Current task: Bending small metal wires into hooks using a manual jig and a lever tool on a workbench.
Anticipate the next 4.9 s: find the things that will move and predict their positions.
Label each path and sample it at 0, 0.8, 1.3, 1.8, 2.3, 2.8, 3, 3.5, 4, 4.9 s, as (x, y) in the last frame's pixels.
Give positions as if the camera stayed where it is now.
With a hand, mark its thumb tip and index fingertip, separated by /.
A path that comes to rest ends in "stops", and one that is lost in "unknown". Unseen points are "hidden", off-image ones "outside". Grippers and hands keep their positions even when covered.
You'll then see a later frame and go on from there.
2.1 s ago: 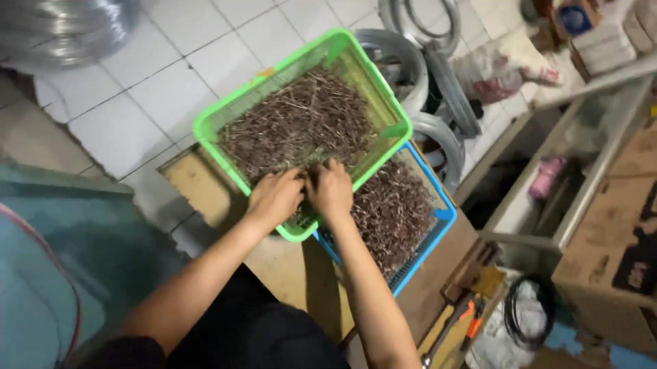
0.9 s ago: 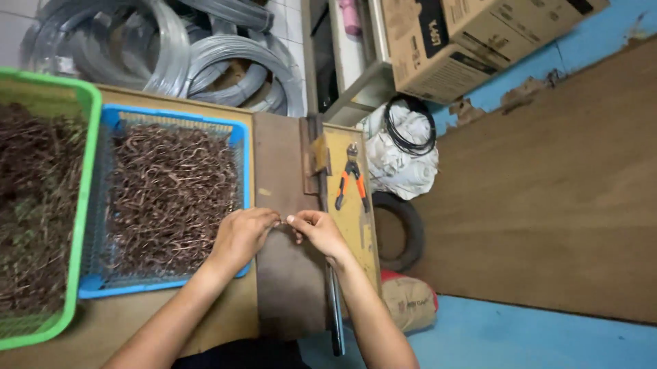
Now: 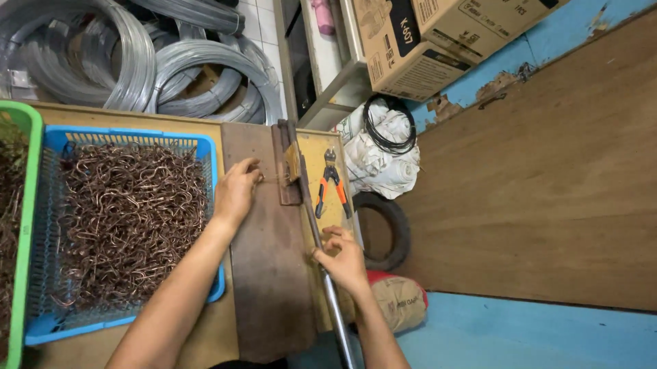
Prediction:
long steel jig lever: (321, 258) (325, 252) (313, 262) (312, 256) stops
short copper-colored wire pieces: (272, 180) (284, 172) (289, 170) (287, 173) (287, 171) (289, 169) (288, 168) hidden hidden (290, 169)
left hand: (260, 180)/(258, 183) (279, 173)/(281, 175) (283, 168)/(283, 171) (282, 174)/(283, 174) (285, 174)/(287, 170) (288, 170)/(287, 168) (288, 168)/(287, 168) (286, 169)/(288, 171) (285, 170)/(287, 170) (286, 168)/(286, 166)
right hand: (316, 253)/(325, 256) (319, 248)/(329, 251) (306, 258)/(319, 262) (307, 253)/(318, 258) (302, 249)/(294, 258) (313, 222)/(300, 256) (312, 217)/(308, 257) (308, 220)/(301, 257) (307, 227)/(299, 258) (308, 227)/(300, 262)

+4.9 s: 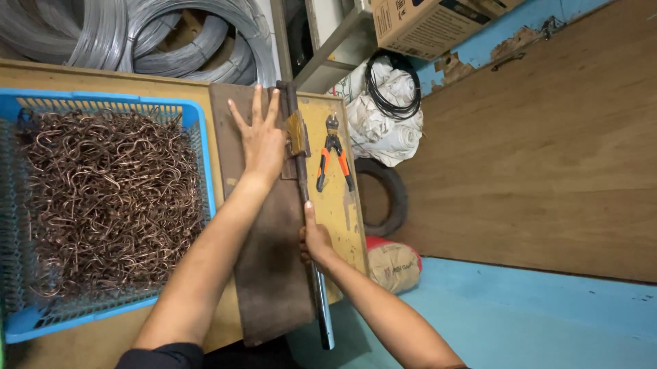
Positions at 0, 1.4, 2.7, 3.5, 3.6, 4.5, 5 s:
long steel jig lever: (311, 236) (331, 220) (304, 243) stops
short copper-colored wire pieces: (287, 141) (292, 162) (122, 282) hidden hidden hidden hidden
short copper-colored wire pieces: hidden hidden hidden hidden hidden (34, 274) (263, 189)
left hand: (282, 141)/(283, 138) (287, 164)/(287, 157) (119, 292)/(130, 283) outside outside (2, 284)/(19, 270) (232, 219)/(236, 208)
right hand: (308, 205)/(299, 241) (321, 207)/(330, 209) (124, 278)/(115, 266) outside outside (57, 276)/(56, 259) (269, 185)/(266, 190)

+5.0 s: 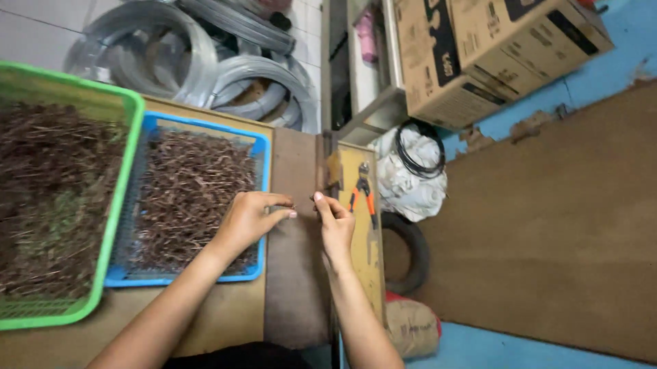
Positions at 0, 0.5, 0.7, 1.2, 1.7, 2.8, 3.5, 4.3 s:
long steel jig lever: (333, 269) (333, 269) (337, 257) (358, 256) (358, 256) (344, 257) (341, 256) (338, 261)
short copper-colored wire pieces: (311, 199) (334, 204) (313, 187) (313, 184) (317, 180) (328, 176) (327, 176) hidden
left hand: (288, 214)/(292, 206) (321, 205)/(324, 202) (303, 188)/(304, 187) (304, 182)/(304, 182) (309, 176)/(308, 176) (326, 175)/(327, 175) (325, 174)/(326, 161) (330, 177)/(329, 171)
right hand: (316, 196)/(313, 201) (347, 205)/(342, 210) (331, 243)/(343, 240) (354, 253)/(358, 257) (353, 254)/(357, 258) (347, 245)/(325, 257) (345, 222)/(335, 255) (341, 232)/(328, 263)

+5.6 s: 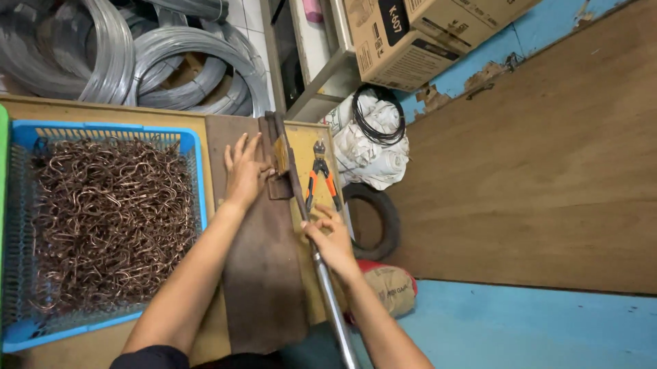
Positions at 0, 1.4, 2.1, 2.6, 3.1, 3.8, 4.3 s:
long steel jig lever: (312, 241) (293, 251) stops
short copper-colored wire pieces: (275, 173) (139, 301) hidden hidden hidden hidden hidden
short copper-colored wire pieces: hidden hidden hidden hidden outside (250, 206) (269, 182)
left hand: (274, 173)/(273, 168) (121, 309)/(129, 300) outside outside outside (232, 218)/(240, 211) (253, 186)/(256, 185)
right hand: (302, 224)/(309, 235) (153, 304)/(148, 286) outside outside outside (267, 196)/(267, 199) (294, 246)/(303, 246)

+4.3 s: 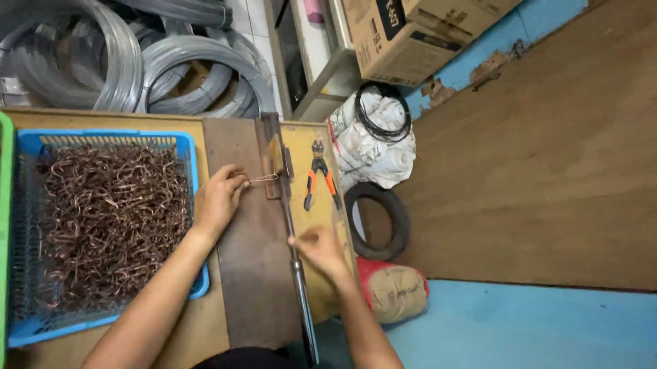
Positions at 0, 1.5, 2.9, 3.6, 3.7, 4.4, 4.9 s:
long steel jig lever: (295, 251) (304, 246) (311, 235) (301, 247) (299, 250) (295, 246) (290, 243)
short copper-colored wire pieces: (263, 179) (269, 165) (269, 165) (268, 166) (268, 165) (271, 162) hidden
left hand: (247, 183)/(250, 182) (263, 165)/(265, 163) (260, 167)/(264, 162) (261, 165)/(267, 163) (261, 164)/(268, 162) (261, 163)/(265, 147) (271, 161)/(270, 160)
right hand: (289, 242)/(300, 242) (300, 244)/(308, 247) (308, 235)/(313, 239) (296, 245)/(304, 249) (294, 249)/(301, 252) (296, 210)/(273, 240) (289, 208)/(278, 250)

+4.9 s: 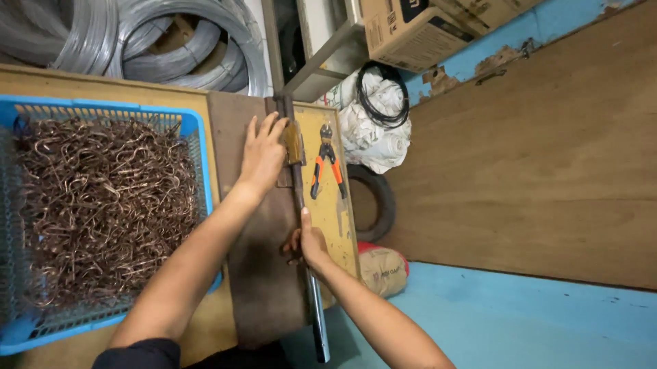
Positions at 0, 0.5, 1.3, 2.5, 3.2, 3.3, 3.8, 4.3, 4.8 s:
long steel jig lever: (307, 244) (305, 239) (307, 240) (293, 259) stops
short copper-colored wire pieces: hidden hidden (283, 157) (219, 255) (38, 203) hidden hidden hidden hidden
left hand: (284, 152)/(283, 150) (282, 151)/(283, 154) (283, 150)/(283, 150) (218, 256)/(222, 253) (20, 235)/(3, 222) outside outside outside outside
right hand: (305, 206)/(291, 249) (305, 207)/(294, 243) (296, 226)/(307, 227) (291, 233)/(308, 223) (67, 191)/(73, 171) (84, 165)/(84, 154) outside outside outside

